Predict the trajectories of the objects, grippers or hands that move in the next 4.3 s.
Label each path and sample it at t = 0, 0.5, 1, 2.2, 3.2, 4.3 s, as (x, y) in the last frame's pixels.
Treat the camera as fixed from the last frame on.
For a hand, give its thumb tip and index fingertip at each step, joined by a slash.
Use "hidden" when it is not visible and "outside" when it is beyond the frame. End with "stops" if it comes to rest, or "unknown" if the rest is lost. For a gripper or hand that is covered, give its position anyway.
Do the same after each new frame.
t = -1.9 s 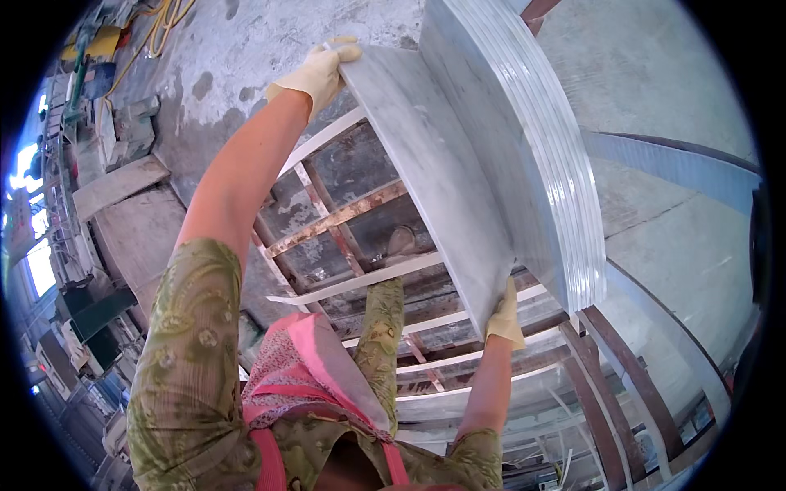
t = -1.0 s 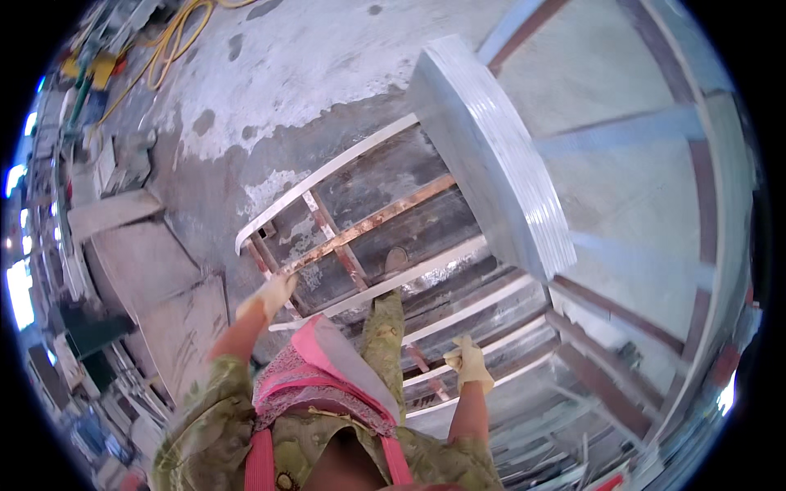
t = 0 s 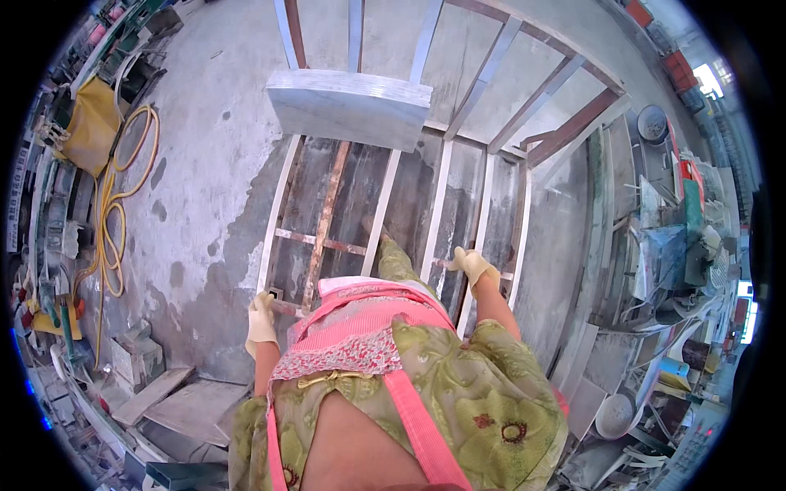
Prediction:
left hand: (259, 295)/(267, 293) (267, 327)/(271, 327) (264, 311)/(267, 308) (315, 395)/(315, 389) outside outside
right hand: (456, 248)/(455, 260) (452, 258)/(450, 264) (450, 227)/(449, 230) (492, 329)/(489, 327) (422, 354)/(427, 352) (394, 448)/(391, 437)

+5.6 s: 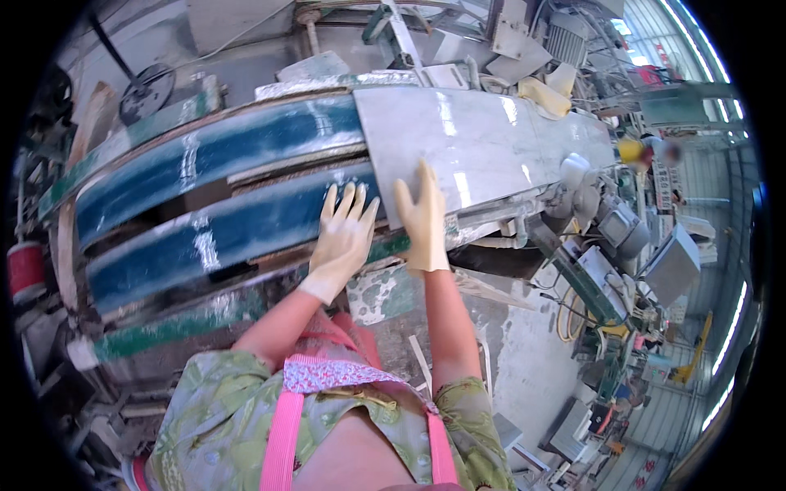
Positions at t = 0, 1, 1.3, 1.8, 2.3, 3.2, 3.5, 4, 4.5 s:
left hand: (370, 222)/(374, 199) (376, 241)/(376, 219) (372, 237)/(369, 206) (375, 228)/(376, 200) (382, 231)/(384, 203) (371, 213)/(375, 189) stops

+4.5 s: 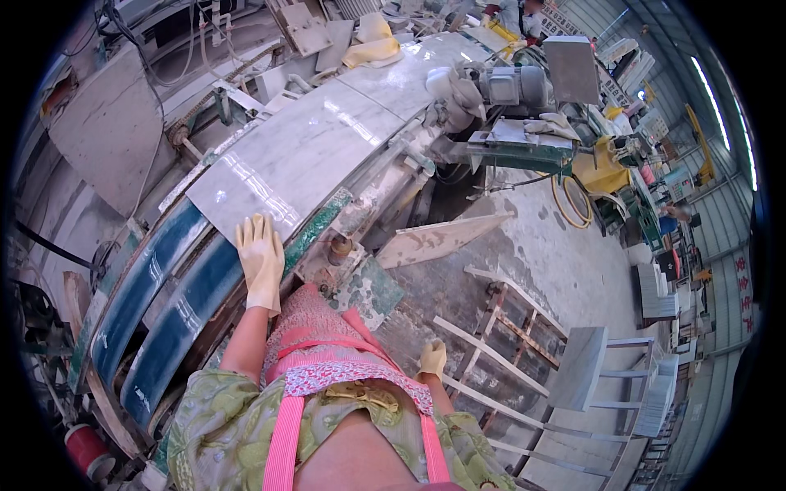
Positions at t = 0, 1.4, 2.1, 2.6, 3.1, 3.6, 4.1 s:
right hand: (429, 342)/(434, 340) (427, 338)/(432, 335) (429, 340)/(432, 336) (432, 339)/(437, 336) (432, 324)/(434, 321) (431, 328)/(434, 325) (446, 344)/(444, 341)

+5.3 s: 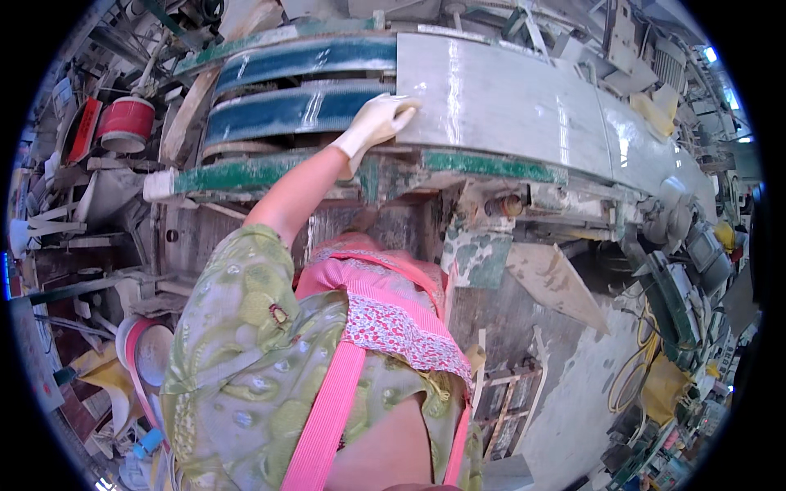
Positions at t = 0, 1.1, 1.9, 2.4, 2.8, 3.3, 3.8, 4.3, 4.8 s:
grey-white marble slab: (504, 98) (484, 125) (472, 120) (479, 116) (477, 116) (477, 108) (440, 86) (358, 88) (368, 92)
left hand: (409, 112)/(415, 103) (387, 94)/(381, 87) (381, 103)/(355, 117) (377, 104)/(351, 120) (374, 96)/(350, 115) (377, 71)/(366, 89) (326, 57)/(328, 66) (226, 60)/(232, 67) (228, 47)/(237, 59)
right hand: (476, 344)/(476, 346) (485, 141)/(506, 131) (482, 157)/(497, 144) (478, 150)/(490, 138) (477, 143)/(487, 130) (476, 135)/(485, 123) (482, 120)/(488, 113) (482, 88)/(497, 90) (513, 117)/(501, 129)

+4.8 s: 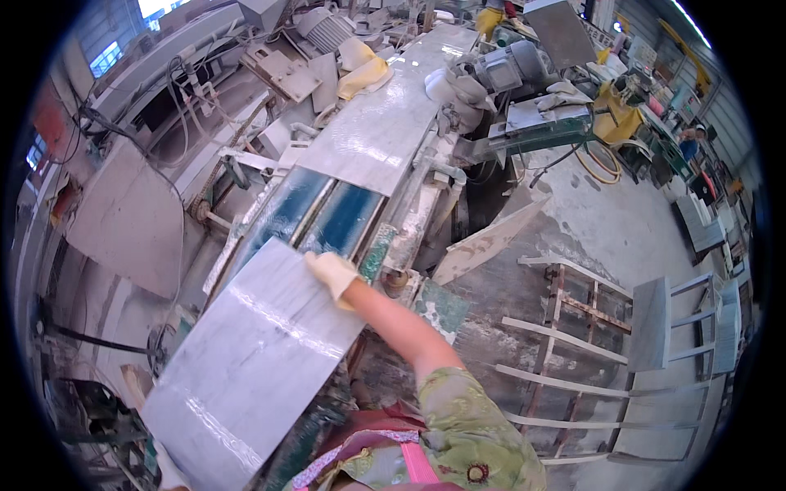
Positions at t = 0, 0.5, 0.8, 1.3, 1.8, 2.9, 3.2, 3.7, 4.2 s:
grey-white marble slab: (246, 362) (512, 318) (586, 389) (634, 382) (660, 335) (646, 318) (653, 322) stops
left hand: (154, 431)/(166, 427) (283, 269)/(280, 249) (549, 262)/(545, 264) (641, 318)/(637, 324) (659, 280)/(662, 290) (646, 269)/(643, 274) (628, 300)/(638, 286) (578, 311)/(568, 315) (587, 308)/(575, 313)
right hand: (314, 254)/(322, 263) (570, 341)/(571, 323) (588, 452)/(584, 446) (581, 490)/(565, 487) (631, 427)/(618, 430) (630, 385)/(620, 384) (620, 392)/(612, 392) (636, 377)/(629, 375) (659, 344)/(649, 342)

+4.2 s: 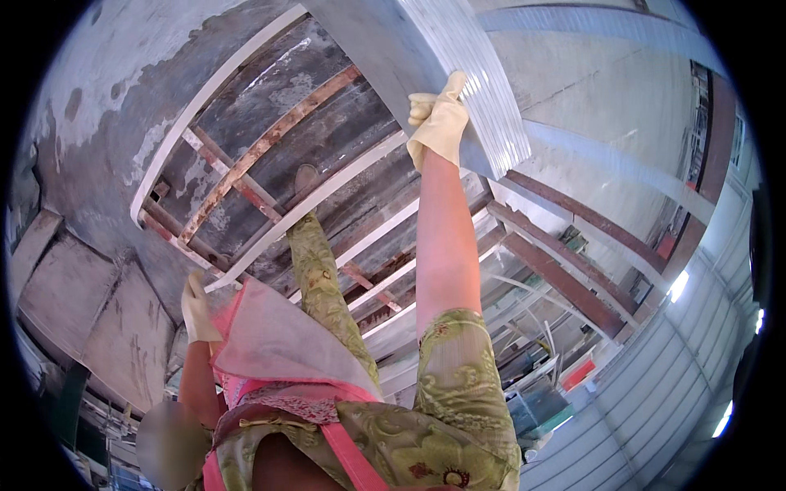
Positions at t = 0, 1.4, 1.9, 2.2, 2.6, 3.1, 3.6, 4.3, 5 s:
left hand: (193, 276)/(199, 273) (135, 428)/(117, 385) (118, 411)/(113, 399) (87, 391)/(88, 383) unknown
right hand: (466, 83)/(418, 97) (146, 368)/(141, 336) (47, 300)/(60, 282) (171, 146)/(181, 152) unknown

